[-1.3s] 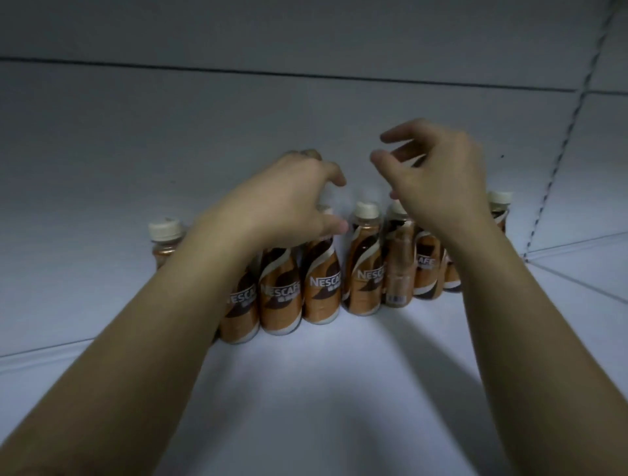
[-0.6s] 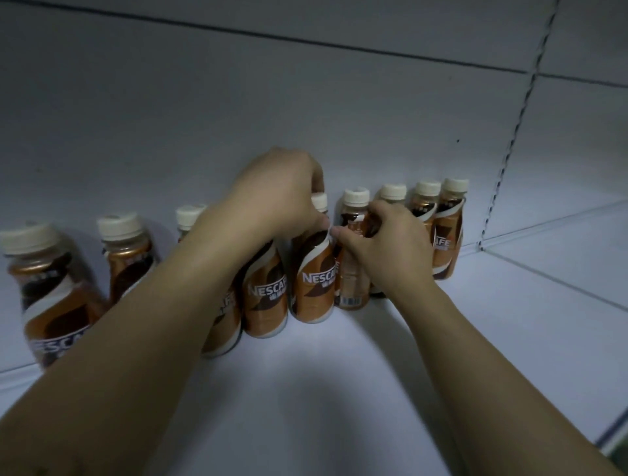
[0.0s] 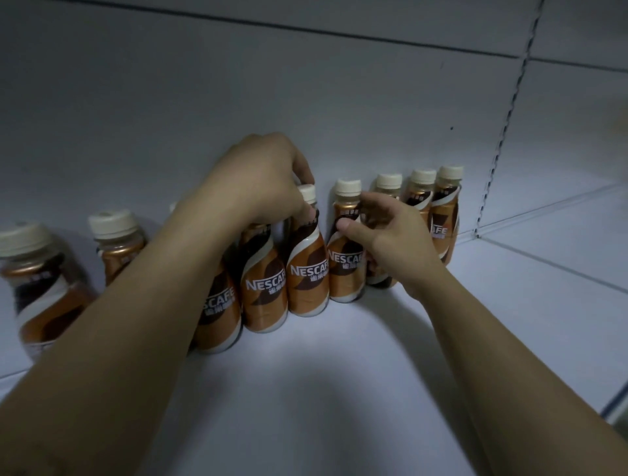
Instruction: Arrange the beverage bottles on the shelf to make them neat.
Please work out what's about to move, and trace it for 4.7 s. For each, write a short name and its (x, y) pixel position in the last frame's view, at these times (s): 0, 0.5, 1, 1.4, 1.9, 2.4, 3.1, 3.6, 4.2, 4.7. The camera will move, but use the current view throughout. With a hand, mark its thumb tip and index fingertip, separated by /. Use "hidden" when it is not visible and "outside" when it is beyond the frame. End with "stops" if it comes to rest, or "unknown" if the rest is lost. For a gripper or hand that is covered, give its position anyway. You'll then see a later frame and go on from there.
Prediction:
brown Nescafe coffee bottle: (307, 258) (310, 259) (340, 270) stops
brown Nescafe coffee bottle: (346, 245) (348, 246) (372, 253) stops
brown Nescafe coffee bottle: (384, 232) (384, 232) (384, 232) (388, 233) (383, 238) (383, 243) (383, 246) (384, 252) stops
brown Nescafe coffee bottle: (418, 206) (418, 206) (418, 206) (418, 206) (427, 224) (423, 226) (430, 223) (443, 219) (438, 221) (439, 225)
brown Nescafe coffee bottle: (444, 218) (444, 218) (444, 218) (444, 218) (444, 218) (444, 218) (444, 218) (444, 218) (461, 211) (457, 214)
left hand: (317, 216)/(316, 186) (317, 214)/(315, 181) (360, 173)/(341, 132) (398, 204)/(409, 164) (411, 200)/(398, 172) (410, 193)/(384, 179) (407, 190)/(375, 164) (449, 182)/(438, 149) (430, 181)/(425, 163) (426, 183)/(424, 164)
right hand: (342, 221)/(355, 191) (340, 227)/(345, 206) (390, 158)/(401, 141) (424, 174)/(440, 159) (399, 205)/(422, 184) (408, 210)/(419, 195) (412, 211)/(422, 199) (448, 195)/(468, 187) (441, 220)/(441, 212) (441, 220)/(435, 216)

